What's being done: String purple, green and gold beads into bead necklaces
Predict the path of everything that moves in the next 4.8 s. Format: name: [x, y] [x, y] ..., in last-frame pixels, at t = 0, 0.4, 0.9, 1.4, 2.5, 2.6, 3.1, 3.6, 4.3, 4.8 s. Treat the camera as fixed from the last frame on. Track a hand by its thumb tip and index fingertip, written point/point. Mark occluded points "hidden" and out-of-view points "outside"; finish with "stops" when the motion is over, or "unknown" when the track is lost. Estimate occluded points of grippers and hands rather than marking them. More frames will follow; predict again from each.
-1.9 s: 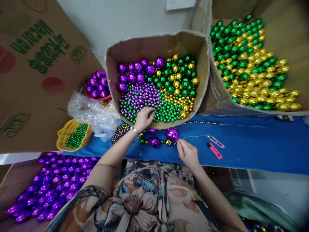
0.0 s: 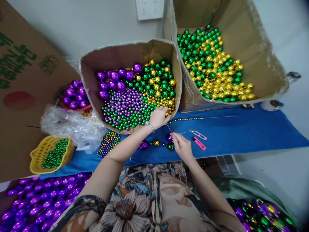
long beading needle: [169, 128] [162, 128] [160, 129] [163, 131] [160, 124] [163, 125] [158, 125] [155, 126] [160, 120] [158, 118]
large gold bead: hidden [154, 114] [150, 120] [150, 124] [165, 128] [168, 129] [165, 131] [162, 133] [167, 129] [166, 129]
small lilac bead: hidden hidden hidden hidden hidden hidden hidden [145, 118] [163, 123] [162, 123]
left hand: [171, 115]/[169, 111] [152, 112]/[153, 109] [152, 126]/[151, 115] [152, 130]/[154, 120] [157, 125]/[159, 118] [148, 116]/[149, 112] [142, 121]/[143, 118] [144, 116]/[147, 115] [155, 100]/[154, 93] [155, 111]/[153, 103]
right hand: [174, 137]/[170, 134] [170, 141]/[166, 138] [169, 141]/[165, 138] [172, 137]/[169, 135] [169, 135]/[166, 133] [171, 135]/[167, 134] [168, 138]/[165, 136] [166, 138]/[164, 137] [170, 135]/[167, 134] [170, 135]/[167, 134]

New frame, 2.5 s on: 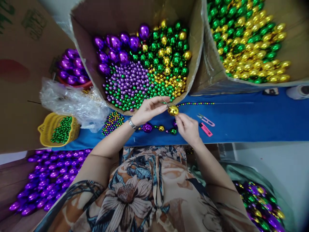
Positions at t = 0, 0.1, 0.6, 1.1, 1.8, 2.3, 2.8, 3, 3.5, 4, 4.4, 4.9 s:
long beading needle: [168, 106] [170, 108] [165, 108] [161, 108] [168, 102] [165, 99] [163, 106] [162, 105] hidden hidden hidden [168, 97]
large gold bead: [173, 111] [176, 112] [172, 115] [168, 116] [174, 112] [174, 112] [170, 115] [168, 115] [168, 115] [177, 116] [184, 116] [179, 117]
small lilac bead: hidden hidden hidden [151, 98] [170, 106] [169, 106] [165, 109] [164, 108] [164, 109] [174, 110] [182, 109] [176, 111]
large green bead: hidden hidden hidden hidden hidden [159, 88] [155, 95] [157, 99] [159, 103] [170, 103] [180, 102] [173, 105]
left hand: [166, 106]/[169, 98] [155, 96]/[157, 91] [147, 102]/[148, 100] [151, 95]/[154, 95] [163, 77]/[163, 69] [163, 91]/[162, 81] [160, 99]/[158, 89] [159, 102]/[162, 93] [162, 106]/[157, 91] [170, 86]/[175, 89] [176, 95]/[177, 97] [164, 88]/[166, 87]
right hand: [177, 118]/[173, 116] [179, 119]/[174, 117] [175, 122]/[172, 120] [173, 122]/[170, 121] [177, 119]/[174, 118] [177, 119]/[174, 118] [175, 121]/[171, 121] [173, 121]/[170, 121] [174, 122]/[171, 114] [180, 122]/[182, 111] [186, 122]/[189, 110] [183, 123]/[184, 112]

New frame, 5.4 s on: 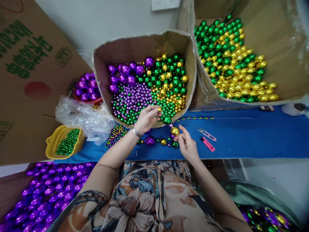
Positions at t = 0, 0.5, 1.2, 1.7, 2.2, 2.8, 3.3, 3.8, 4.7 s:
long beading needle: [163, 115] hidden hidden [195, 112] [203, 106] [227, 100] [281, 106] [305, 108] [184, 123]
purple, green and gold bead strand: [150, 140] [150, 140] [150, 140] [150, 141] [160, 143] [165, 149] [152, 150] [152, 153] [140, 150]
large purple bead: [176, 135] [176, 135] [176, 135] [180, 140] [178, 143] [177, 154] hidden hidden [162, 142]
small green bead: hidden hidden hidden [177, 148] [183, 140] hidden hidden hidden [168, 137]
large gold bead: [175, 131] [169, 135] [175, 133] [179, 132] [184, 136] [182, 138] [175, 136] [169, 135] [173, 137]
small lilac bead: [171, 126] [166, 131] hidden hidden hidden hidden hidden hidden [179, 137]
large green bead: [167, 121] [162, 126] [166, 133] [185, 130] [190, 133] [187, 137] [177, 132] [179, 134] [185, 137]
small gold bead: [160, 110] [159, 122] [176, 126] [189, 129] [191, 132] [193, 135] [185, 131] [186, 132] hidden
left hand: [160, 109]/[160, 108] [159, 120]/[158, 119] [169, 121]/[168, 120] [177, 150]/[178, 142] [165, 146]/[166, 143] [187, 142]/[189, 135] [172, 135]/[172, 133] [169, 140]/[170, 131] [137, 84]/[132, 77]
right hand: [180, 137]/[179, 126] [173, 138]/[170, 128] [171, 132]/[166, 127] [192, 124]/[188, 120] [197, 130]/[193, 125] [214, 122]/[208, 121] [261, 114]/[265, 111] [288, 111]/[282, 113] [186, 134]/[183, 129]

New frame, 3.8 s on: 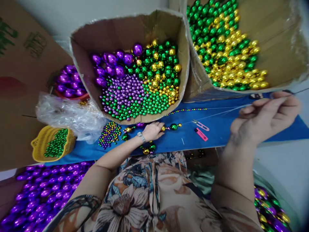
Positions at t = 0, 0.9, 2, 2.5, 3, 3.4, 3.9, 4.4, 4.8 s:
long beading needle: [295, 94] [177, 116] [159, 117] [162, 123] [159, 110] [159, 111] [158, 111] [165, 113] [171, 114]
purple, green and gold bead strand: [146, 148] [134, 146] stops
large purple bead: hidden [119, 72] [142, 107] [151, 116] [168, 118] [168, 119] [168, 119] [176, 115] [177, 121]
small green bead: hidden hidden hidden hidden hidden hidden [152, 107] [168, 112] hidden
left hand: [163, 134]/[164, 124] [126, 76]/[120, 69] [136, 102]/[146, 99] [153, 119]/[154, 110] [151, 107]/[152, 104] [154, 103]/[154, 102] [152, 106]/[153, 103] [168, 110]/[167, 109] [173, 115]/[174, 115]
right hand: [279, 98]/[272, 100] [179, 127]/[176, 122] [171, 128]/[167, 124] [169, 129]/[165, 126] [175, 127]/[171, 124] [175, 127]/[171, 125] [175, 127]/[172, 124] [183, 121]/[181, 117] [187, 119]/[184, 114]

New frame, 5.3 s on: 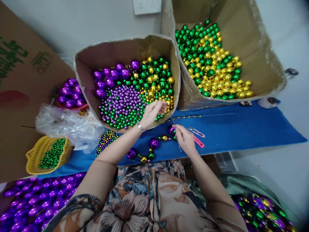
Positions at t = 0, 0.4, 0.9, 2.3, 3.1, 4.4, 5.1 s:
long beading needle: [173, 122] [174, 122] [162, 123] [157, 123] [158, 123] [156, 121] hidden
large gold bead: hidden [167, 104] [150, 110] [164, 129] [163, 128] [166, 129] [164, 130]
small lilac bead: hidden hidden hidden hidden [153, 119] [160, 124] [158, 127]
large green bead: hidden hidden hidden hidden hidden [149, 118] [150, 124]
left hand: [164, 105]/[169, 105] [170, 107]/[170, 101] [147, 106]/[152, 106] [141, 115]/[142, 114] [152, 118]/[153, 115] [152, 123]/[151, 113] [153, 129]/[152, 120]
right hand: [176, 129]/[172, 126] [178, 131]/[173, 128] [171, 134]/[167, 131] [169, 134]/[166, 132] [168, 134]/[166, 132] [171, 133]/[168, 130] [170, 135]/[166, 132]

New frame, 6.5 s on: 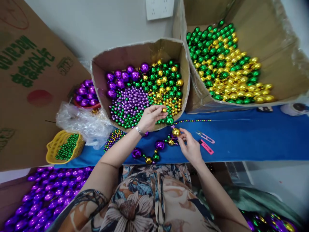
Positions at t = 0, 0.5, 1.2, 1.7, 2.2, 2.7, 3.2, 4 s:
long beading needle: hidden hidden [174, 123] [172, 118] [231, 92] [297, 73] outside [218, 100]
purple, green and gold bead strand: [137, 153] [137, 153] [137, 153] [137, 154] [147, 158] [149, 159] [148, 157] [146, 157]
large purple bead: [173, 137] [173, 137] [173, 137] [175, 135] [173, 140] [190, 134] [174, 134] hidden
large gold bead: [176, 132] [174, 134] [172, 135] [171, 137] [176, 134] [194, 130] [189, 131] [169, 151]
small lilac bead: [173, 127] [170, 129] hidden hidden hidden hidden [198, 130] [173, 148]
large green bead: [169, 121] [167, 123] [168, 135] [174, 134] [182, 133] [199, 131] [206, 127] [178, 145]
small gold bead: [164, 110] [161, 117] hidden hidden [188, 132] [206, 128] [218, 124] [181, 142]
left hand: [164, 108]/[165, 108] [162, 115]/[160, 112] [168, 120]/[167, 119] [162, 110]/[164, 107] [174, 146]/[175, 133] [193, 147]/[190, 126] [176, 141]/[179, 130] [170, 154]/[165, 150]
right hand: [180, 138]/[180, 129] [178, 139]/[177, 130] [180, 133]/[177, 124] [183, 129]/[178, 126] [209, 122]/[204, 117] [254, 103]/[242, 100] [284, 102]/[279, 105] [209, 121]/[204, 116]

